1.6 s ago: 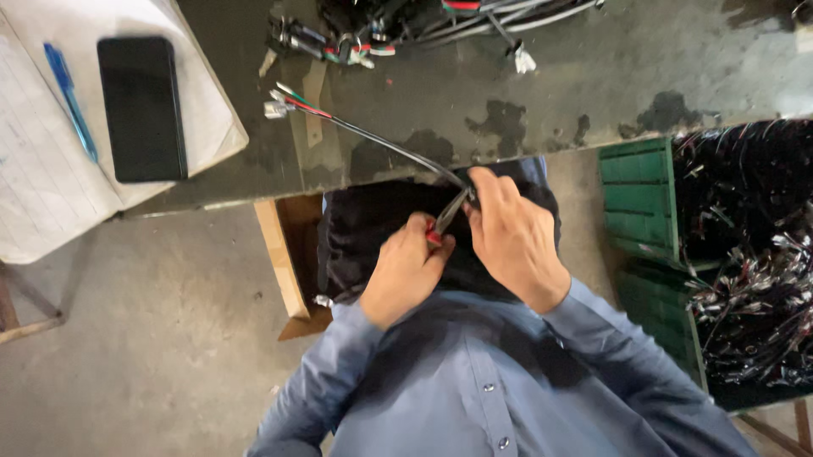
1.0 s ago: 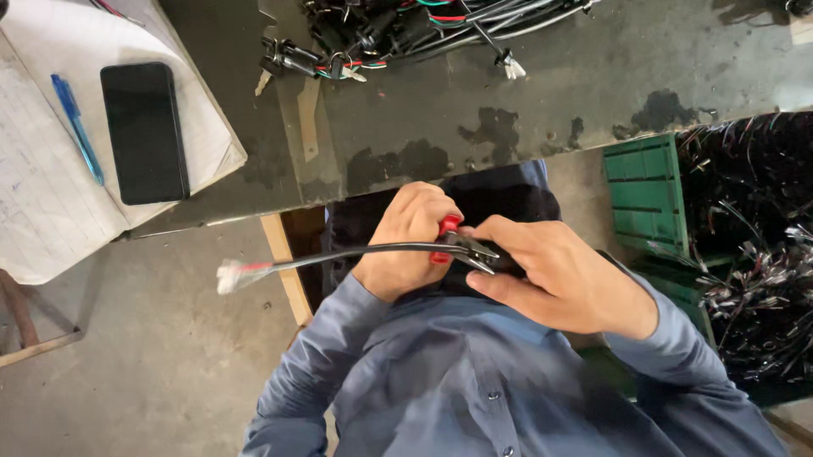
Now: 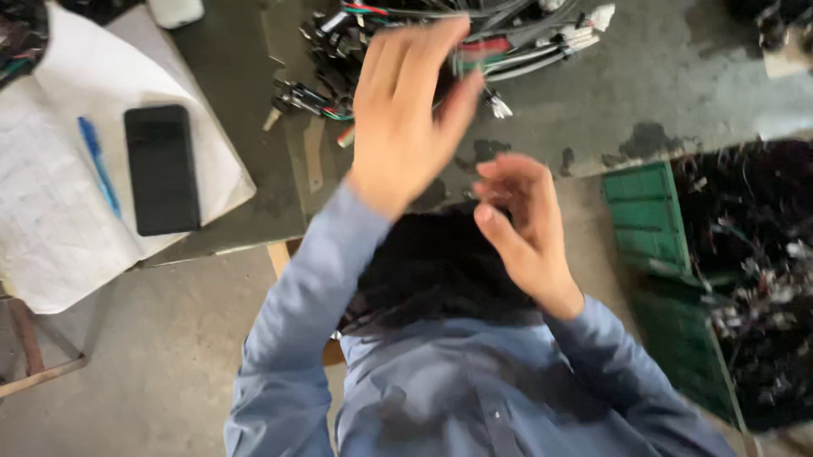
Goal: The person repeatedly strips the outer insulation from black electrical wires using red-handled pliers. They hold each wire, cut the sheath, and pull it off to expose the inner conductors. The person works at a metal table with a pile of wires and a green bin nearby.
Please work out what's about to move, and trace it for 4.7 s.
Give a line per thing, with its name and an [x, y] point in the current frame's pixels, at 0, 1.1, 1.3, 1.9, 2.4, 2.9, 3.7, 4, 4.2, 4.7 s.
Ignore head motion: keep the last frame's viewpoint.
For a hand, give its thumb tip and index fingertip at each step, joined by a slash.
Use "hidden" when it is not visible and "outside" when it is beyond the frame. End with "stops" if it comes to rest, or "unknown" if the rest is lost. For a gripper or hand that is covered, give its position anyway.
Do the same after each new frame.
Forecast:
red-handled pliers: hidden [381, 134] [381, 134] [381, 134] [381, 134] [381, 134] [381, 134] [395, 198] [434, 278] [433, 262]
black cable with ignition switch: hidden [491, 229] [386, 209] [362, 201] [373, 192] [341, 247] [446, 182] [458, 152] [418, 184] [392, 185]
left hand: [473, 80]/[459, 26] [457, 254]/[452, 263] [378, 256]/[407, 262] [428, 260]/[416, 231] [432, 265]/[417, 235] [435, 273]/[427, 242] [455, 226]/[430, 165] [400, 205]/[387, 200] [445, 298]/[437, 282] [435, 278]/[425, 260]
right hand: [478, 208]/[497, 153] [540, 193]/[507, 201] [439, 297]/[429, 278] [445, 264]/[438, 242] [438, 276]/[432, 247] [440, 277]/[442, 257] [491, 255]/[475, 246] [476, 229]/[473, 206] [478, 260]/[467, 232] [456, 251]/[450, 228]

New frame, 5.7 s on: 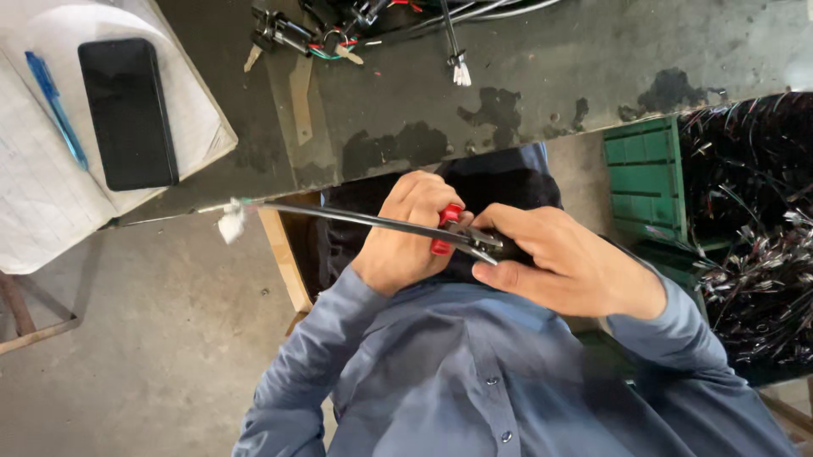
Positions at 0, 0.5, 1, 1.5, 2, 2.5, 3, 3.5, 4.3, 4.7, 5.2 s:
red-handled pliers: [451, 231] [405, 176] [404, 81] [404, 81] [404, 81] [404, 81] [404, 81] [404, 81] [404, 81] [404, 81] [405, 142]
black cable with ignition switch: hidden hidden hidden [501, 201] [391, 158] [394, 165] [423, 135] [387, 135] [378, 197] [383, 202] [484, 82]
left hand: [463, 217]/[450, 199] [399, 188]/[391, 174] outside [472, 232]/[476, 219] [392, 212]/[420, 216] [379, 219]/[411, 239] [442, 227]/[429, 194] [432, 222]/[419, 187] [454, 234]/[455, 219] [466, 244]/[459, 245] [410, 154]/[396, 141]
right hand: [496, 269]/[494, 241] [581, 151]/[582, 145] [497, 9]/outside [504, 177]/[499, 182] [442, 246]/[442, 230] [453, 259]/[447, 246] [449, 239]/[446, 206] [452, 238]/[446, 204] [457, 242]/[462, 223] [467, 248]/[460, 255] [496, 192]/[496, 169]

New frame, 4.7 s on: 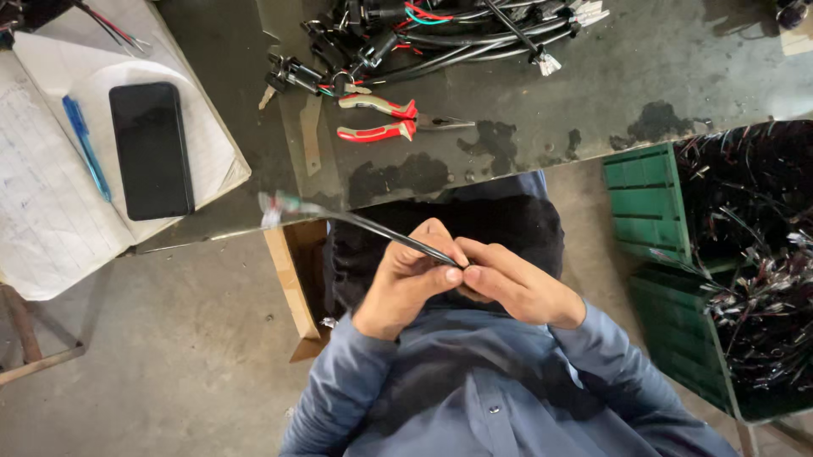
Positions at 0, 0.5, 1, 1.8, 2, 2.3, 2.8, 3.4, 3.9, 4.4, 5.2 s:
red-handled pliers: [398, 121] [404, 177] [463, 243] [445, 250] [431, 246] [432, 244] [440, 241] [443, 259] [413, 117] stops
black cable with ignition switch: [385, 232] [476, 119] [412, 190] [388, 206] [414, 156] [409, 157] [403, 156] [399, 178] hidden hidden hidden
left hand: [465, 270]/[458, 272] [410, 187]/[396, 176] [477, 255]/[473, 234] [461, 260]/[455, 238] [435, 267]/[426, 244] [432, 255]/[420, 239] [448, 251]/[433, 235] [448, 262]/[435, 250] [436, 158]/[418, 107] unknown
right hand: [467, 274]/[461, 281] [493, 220]/[492, 198] [494, 261]/[474, 224] [468, 268]/[450, 220] [463, 237]/[459, 204] [461, 238]/[457, 212] [465, 229]/[474, 204] [457, 250]/[469, 230] [552, 187]/[596, 165] [488, 240]/[491, 216] [475, 241]/[451, 206]

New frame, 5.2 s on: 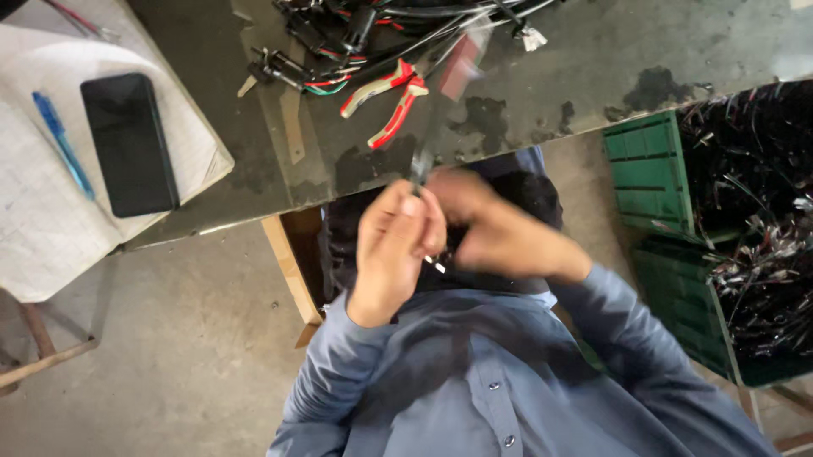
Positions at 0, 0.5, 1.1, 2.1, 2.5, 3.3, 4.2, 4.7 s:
red-handled pliers: [401, 91] [401, 91] [401, 91] [401, 91] [401, 91] [456, 223] [428, 242] [436, 225]
black cable with ignition switch: [420, 171] [364, 169] [377, 146] [396, 151] [412, 171] [417, 150] [371, 161] [382, 150]
left hand: [421, 203]/[438, 219] [358, 192]/[388, 225] [416, 207]/[408, 183] [445, 235]/[452, 208] [462, 244]/[453, 219] [471, 232]/[464, 207] [444, 249]/[426, 236] [445, 232]/[428, 224]
right hand: [466, 227]/[442, 191] [448, 258]/[431, 238] [439, 235]/[435, 209] [454, 233]/[456, 213] [474, 253]/[462, 228] [483, 242]/[467, 201] [454, 220]/[456, 191] [451, 221]/[457, 198]

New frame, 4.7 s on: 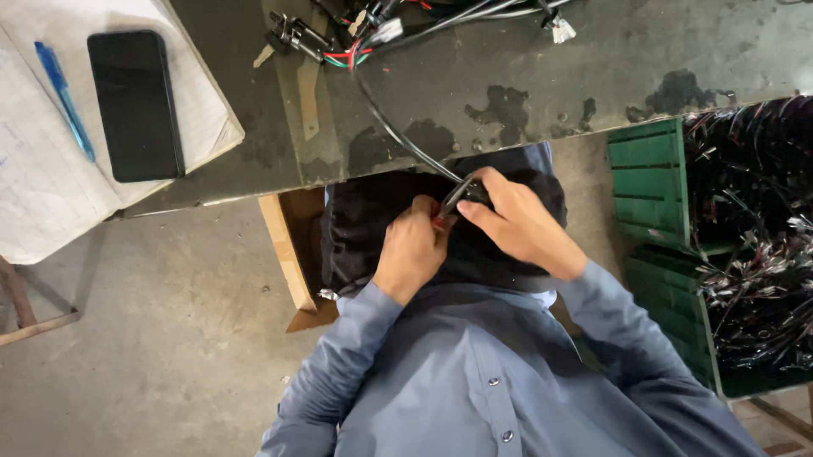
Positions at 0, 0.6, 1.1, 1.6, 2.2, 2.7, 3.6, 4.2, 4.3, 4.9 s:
red-handled pliers: [445, 213] [454, 82] [435, 92] [435, 92] [435, 92] [435, 92] [435, 92] [435, 92] [435, 92] [450, 233]
black cable with ignition switch: hidden outside [566, 101] [526, 187] [377, 165] [369, 164] [385, 191] [381, 199] [386, 215] [490, 97]
left hand: [452, 221]/[436, 212] [451, 114]/[442, 72] [466, 92]/[468, 23] [483, 215]/[487, 203] [374, 205]/[407, 212] [447, 212]/[424, 180] [460, 238]/[451, 199] [457, 250]/[465, 237] [465, 253]/[472, 240] [461, 245]/[446, 233]
right hand: [461, 209]/[467, 186] [537, 14]/outside [607, 129]/[591, 110] [555, 159]/[518, 171] [452, 241]/[446, 222] [460, 230]/[452, 204] [460, 238]/[457, 208] [462, 255]/[456, 255] [467, 257]/[458, 252] [500, 214]/[493, 188]

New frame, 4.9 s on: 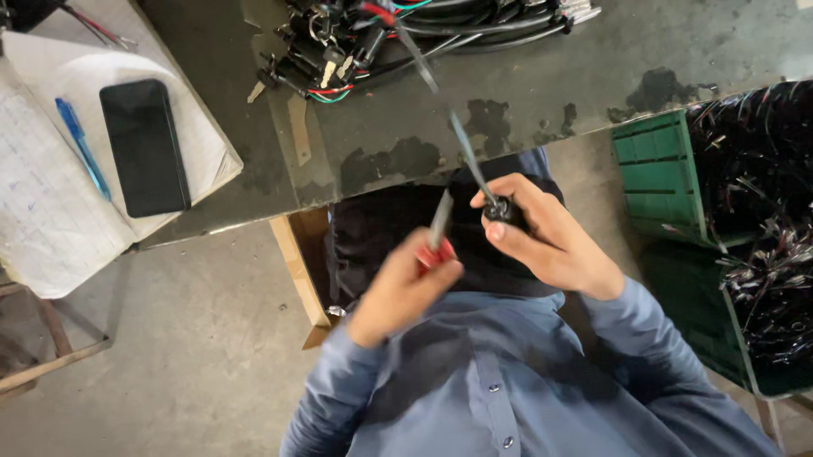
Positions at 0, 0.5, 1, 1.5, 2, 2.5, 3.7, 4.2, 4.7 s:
red-handled pliers: [436, 248] [435, 237] [429, 229] [430, 233] [437, 229] [435, 227] [383, 84] [370, 78] [391, 99]
black cable with ignition switch: [453, 121] [413, 150] [398, 135] [396, 144] [391, 145] [382, 185] hidden hidden hidden
left hand: [455, 257]/[440, 246] [446, 251]/[436, 230] [429, 250]/[425, 225] [443, 248]/[430, 228] [451, 234]/[437, 220] [449, 232]/[436, 212] [412, 119]/[384, 82] [411, 113]/[383, 78] [415, 123]/[388, 90]
right hand: [491, 226]/[482, 200] [469, 223]/[463, 185] [462, 216]/[460, 186] [459, 224]/[452, 197] [461, 214]/[470, 187] [475, 236]/[479, 217] unknown

